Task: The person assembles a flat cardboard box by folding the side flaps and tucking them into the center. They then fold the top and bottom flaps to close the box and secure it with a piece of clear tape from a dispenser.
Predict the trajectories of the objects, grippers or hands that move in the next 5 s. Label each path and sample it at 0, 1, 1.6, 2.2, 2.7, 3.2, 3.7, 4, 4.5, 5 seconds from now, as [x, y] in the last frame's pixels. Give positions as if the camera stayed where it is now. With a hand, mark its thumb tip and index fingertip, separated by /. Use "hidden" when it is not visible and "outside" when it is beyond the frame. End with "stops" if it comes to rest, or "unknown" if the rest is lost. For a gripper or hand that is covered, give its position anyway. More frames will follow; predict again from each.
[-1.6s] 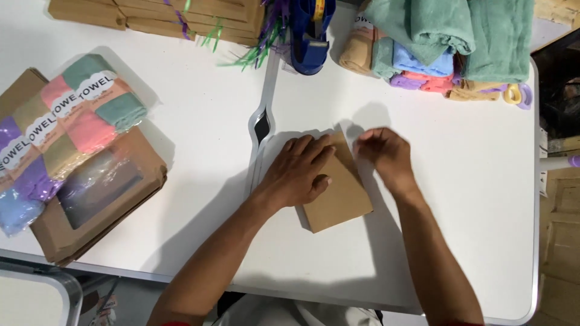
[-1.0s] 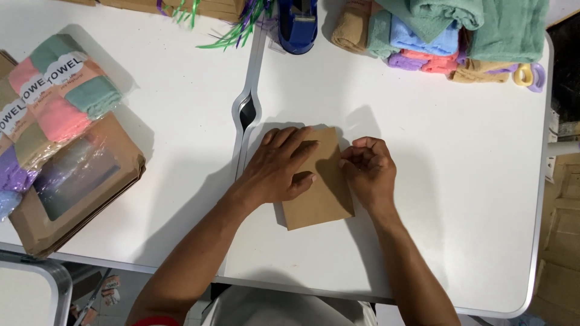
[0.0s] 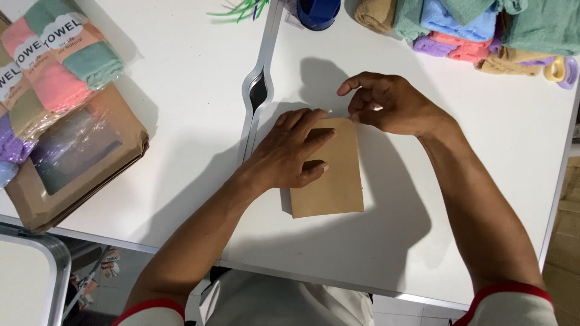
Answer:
left hand: [322, 165]/[333, 135] [322, 165]/[334, 134] [323, 165]/[334, 134] [320, 165]/[332, 136] [320, 166]/[324, 135] [322, 166]/[323, 135] [321, 165]/[323, 135] [321, 166]/[322, 136] [293, 136]/[294, 100] [315, 133]/[321, 110]
right hand: [356, 119]/[343, 100] [346, 119]/[325, 98] [341, 118]/[328, 97] [366, 114]/[364, 97] [347, 114]/[341, 111] [332, 117]/[327, 116] [379, 107]/[364, 98] [348, 220]/[355, 184] [350, 213]/[353, 198] [350, 212]/[353, 196]

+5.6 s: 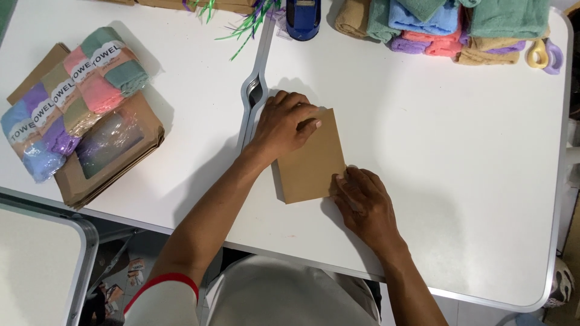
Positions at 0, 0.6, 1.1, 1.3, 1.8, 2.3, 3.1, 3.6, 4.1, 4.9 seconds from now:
small brown cardboard box: [308, 156] [309, 155] [308, 155] [302, 166] [301, 169] [301, 172] [299, 170] [300, 175] [293, 173] [315, 168]
left hand: [316, 122]/[315, 111] [314, 203]/[313, 178] [341, 160]/[334, 143] [325, 157]/[314, 140] [320, 149]/[319, 143] [317, 146]/[318, 135] [303, 140]/[300, 132] [306, 148]/[302, 133] [298, 152]/[305, 120] [294, 162]/[290, 142]
right hand: [336, 195]/[336, 177] [335, 193]/[333, 178] [357, 182]/[357, 168] [319, 217]/[338, 187] [335, 206]/[338, 187] [343, 166]/[343, 151] [333, 193]/[344, 161] [317, 155]/[313, 133] [307, 200]/[301, 141] [329, 189]/[341, 177]

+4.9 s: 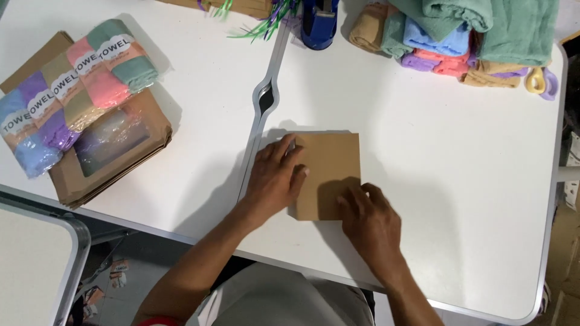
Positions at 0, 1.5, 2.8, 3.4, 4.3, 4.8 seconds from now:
small brown cardboard box: [326, 177] [324, 160] [327, 161] [324, 161] [320, 159] [325, 160]
blue tape dispenser: [319, 20] [319, 20] outside outside outside outside
left hand: [306, 170]/[302, 149] [345, 179]/[355, 170] [340, 188]/[352, 167] [348, 189]/[355, 165] [331, 175]/[346, 164] [338, 183]/[352, 167]
right hand: [339, 198]/[351, 187] [337, 4]/[355, 19] [309, 6]/[318, 8] [328, 10]/[324, 20] [331, 24]/[330, 27] [332, 28]/[331, 32]

